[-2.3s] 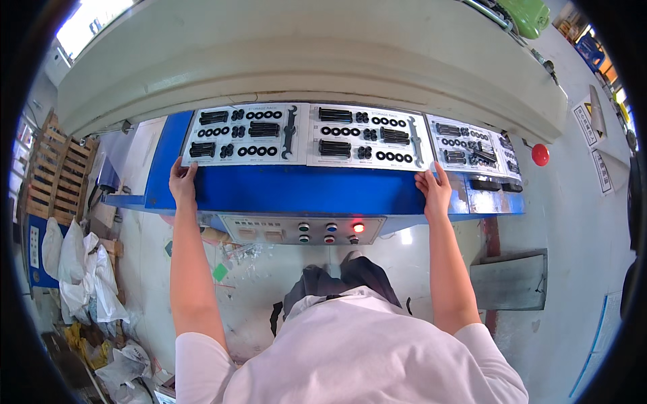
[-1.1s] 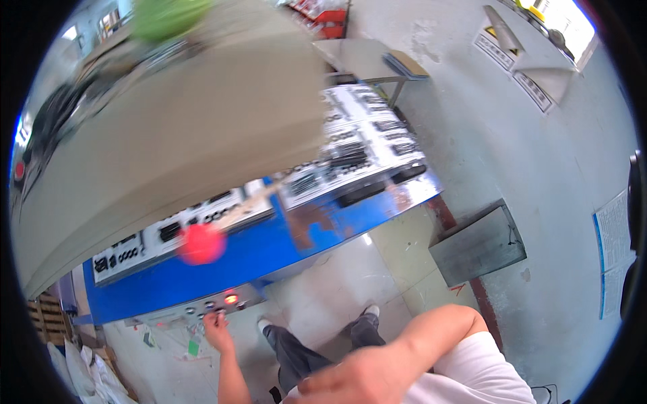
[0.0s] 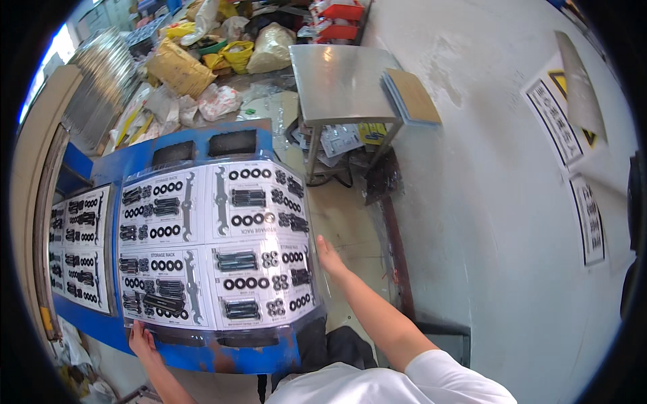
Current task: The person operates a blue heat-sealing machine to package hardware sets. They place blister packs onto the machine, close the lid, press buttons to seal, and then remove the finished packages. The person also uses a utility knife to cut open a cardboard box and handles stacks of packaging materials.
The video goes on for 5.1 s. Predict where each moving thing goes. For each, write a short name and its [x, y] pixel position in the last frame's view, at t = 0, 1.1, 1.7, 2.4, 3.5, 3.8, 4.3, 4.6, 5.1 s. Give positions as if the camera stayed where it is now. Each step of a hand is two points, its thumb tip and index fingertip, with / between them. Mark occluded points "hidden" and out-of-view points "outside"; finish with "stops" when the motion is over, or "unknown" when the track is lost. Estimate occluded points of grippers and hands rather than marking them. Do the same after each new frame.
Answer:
black utility knife: [164, 301] [230, 310] [267, 351] [259, 128] [154, 326] [149, 330] [138, 194] [154, 121] [161, 120]
clear plastic film strip: [318, 247] [285, 238] [278, 207] [320, 240] hidden hidden hidden hidden hidden
clear plastic film strip: hidden [129, 235] [129, 235] [129, 235] [148, 236] [147, 236] [143, 249] [144, 229] [175, 146]
left hand: [132, 319]/[135, 321] [279, 361]/[281, 352] [280, 359]/[282, 348] [315, 369]/[309, 358] [149, 342]/[156, 341] [151, 342]/[156, 343] [134, 351]/[138, 349] [148, 368]/[151, 372] [151, 133]/[142, 141]
right hand: [319, 239]/[322, 240] [244, 293]/[228, 304] [271, 324]/[264, 328] [269, 115]/[264, 118] [156, 321]/[149, 321] [154, 315]/[149, 316] [153, 177]/[145, 178] [169, 115]/[163, 114] [169, 122]/[163, 122]

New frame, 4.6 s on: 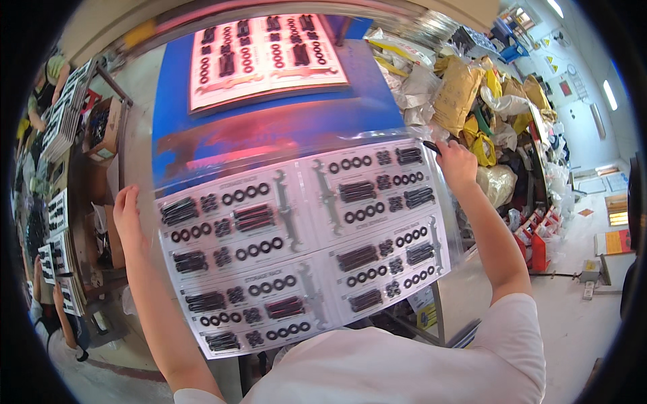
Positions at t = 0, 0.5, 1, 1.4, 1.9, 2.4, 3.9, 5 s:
black utility knife: [432, 147] [427, 151] [443, 212] [450, 280] [381, 274] [204, 271] [309, 161] [388, 307]
hardware kit card: [235, 224] [235, 224] [235, 224] [235, 224] [235, 224] [235, 224] [231, 228] [240, 241]
clear plastic film strip: [298, 149] [391, 138] [413, 166] [442, 218] hidden hidden hidden hidden
left hand: [132, 190]/[130, 188] [410, 128]/[398, 113] [437, 129]/[434, 115] [502, 175]/[512, 172] [215, 264]/[191, 256] [210, 288]/[186, 290] [304, 237]/[296, 212] [254, 336]/[272, 321]
right hand: [436, 156]/[437, 148] [428, 160]/[426, 146] [445, 218]/[443, 202] [454, 296]/[452, 283] [378, 285]/[374, 272] [209, 279]/[205, 266] [312, 181]/[307, 161] [397, 308]/[401, 304]

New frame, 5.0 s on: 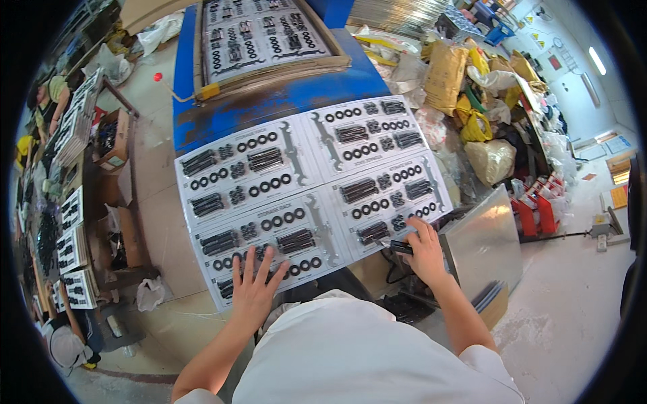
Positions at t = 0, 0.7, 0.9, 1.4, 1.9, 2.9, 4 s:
black utility knife: [398, 246] [398, 241] [398, 243] [423, 185] [473, 68] [426, 108] [335, 134]
hardware kit card: [265, 248] [276, 230] [186, 164] [233, 176] [229, 175] [229, 175] hidden
hardware kit card: [390, 204] [388, 203] [390, 201] [401, 182] [409, 85] [377, 152] [247, 194]
hardware kit card: [364, 133] [364, 133] [364, 133] [364, 133] [364, 133] [368, 99] [269, 131]
left hand: [268, 285]/[285, 263] [238, 262]/[253, 239] [166, 204]/[166, 189] [230, 199]/[231, 193] [248, 226]/[255, 225] [347, 125]/[322, 116] [184, 191]/[186, 200]
right hand: [408, 248]/[410, 241] [410, 241]/[407, 235] [411, 241]/[406, 235] [434, 184]/[423, 170] [452, 81]/[454, 76] [421, 110]/[417, 116] [313, 146]/[326, 154]

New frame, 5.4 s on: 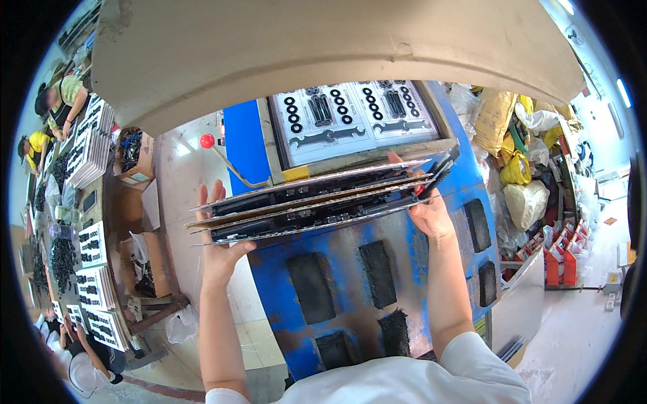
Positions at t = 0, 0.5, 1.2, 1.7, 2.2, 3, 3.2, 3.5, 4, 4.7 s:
black utility knife: [435, 180] [439, 179] [504, 346] [527, 361] [531, 340] [517, 366] [511, 366] [516, 370] [531, 379] [531, 377]
hardware kit card: [313, 205] [325, 195] hidden hidden hidden hidden hidden hidden hidden hidden
hardware kit card: [318, 226] [323, 214] [474, 328] [508, 355] [505, 370] [509, 366] [509, 365] [512, 367] [518, 377] [519, 375]
hardware kit card: [308, 189] [323, 178] hidden hidden hidden hidden hidden hidden hidden hidden
hardware kit card: [315, 213] [339, 201] hidden hidden hidden hidden hidden hidden [525, 360] [524, 360]
left hand: [258, 250]/[205, 185] [258, 234]/[235, 207] [446, 318]/[442, 291] [499, 346]/[488, 344] [481, 395]/[469, 399] [486, 363]/[484, 357] [499, 365]/[501, 353] [502, 373]/[509, 359] [499, 370]/[506, 360] [498, 369]/[506, 359]
right hand: [414, 211]/[402, 168] [397, 201]/[400, 176] [496, 345]/[488, 346] [519, 362]/[519, 366] [526, 345]/[523, 347] [518, 365]/[521, 364] [508, 368]/[516, 365] [515, 366]/[518, 367] [523, 376]/[521, 378] [524, 375]/[522, 375]

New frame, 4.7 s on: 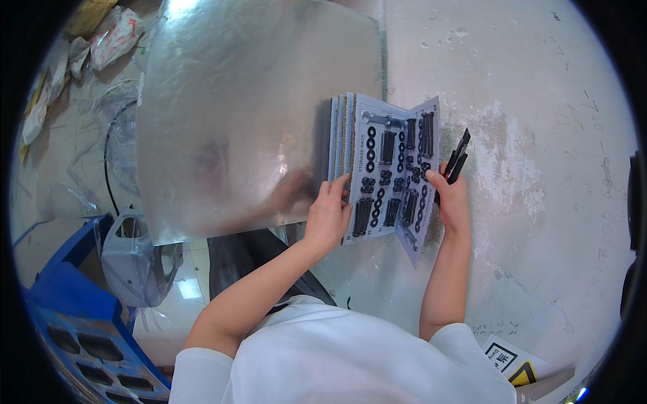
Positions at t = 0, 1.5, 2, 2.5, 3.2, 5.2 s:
black utility knife: [457, 159] [401, 101] [398, 94] [437, 79] [436, 76] [396, 213]
hardware kit card: [419, 177] [379, 173] [383, 174] [432, 182] [432, 182] [379, 170]
hardware kit card: [378, 172] hidden hidden [405, 177] [406, 175] hidden
stack of hardware kit cards: [340, 151] [334, 164] stops
left hand: [347, 207]/[346, 177] [372, 262]/[358, 256] [372, 249]/[368, 254] [398, 268]/[396, 246] [396, 269]/[394, 244] [303, 175]/[298, 161]
right hand: [428, 172]/[427, 165] [389, 102]/[396, 102] [387, 97]/[390, 99] [427, 93]/[421, 102] [426, 93]/[420, 101] [385, 195]/[395, 185]

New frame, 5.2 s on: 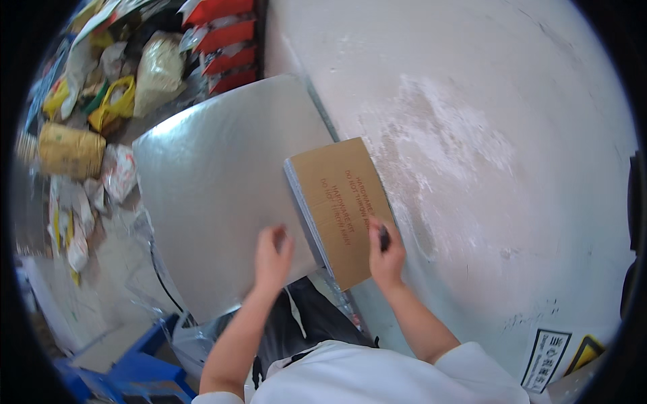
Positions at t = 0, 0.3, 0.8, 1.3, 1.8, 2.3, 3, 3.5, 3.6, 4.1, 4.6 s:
black utility knife: [384, 238] [383, 271] [378, 273] [374, 236] [335, 148] [351, 189] [319, 244] outside outside outside outside
hardware kit card: [342, 210] [352, 209] [348, 208] [334, 178] [305, 101] [310, 92] [297, 97] hidden hidden hidden hidden
stack of hardware kit cards: [305, 214] [313, 220] [309, 215] [285, 161] [272, 127] [313, 150] [288, 137] [288, 137] [288, 137] [288, 137] hidden
left hand: [288, 240]/[282, 230] [315, 157]/[299, 149] [305, 156]/[283, 147] [315, 186]/[288, 177] [275, 104]/[264, 106] [278, 93]/[261, 103] [269, 345]/[268, 341] outside outside outside unknown
right hand: [365, 227]/[372, 213] [379, 266]/[368, 270] [374, 265]/[370, 267] [362, 236]/[365, 238] [323, 149]/[333, 160] [340, 187]/[330, 198] [311, 255]/[315, 256] outside outside outside outside

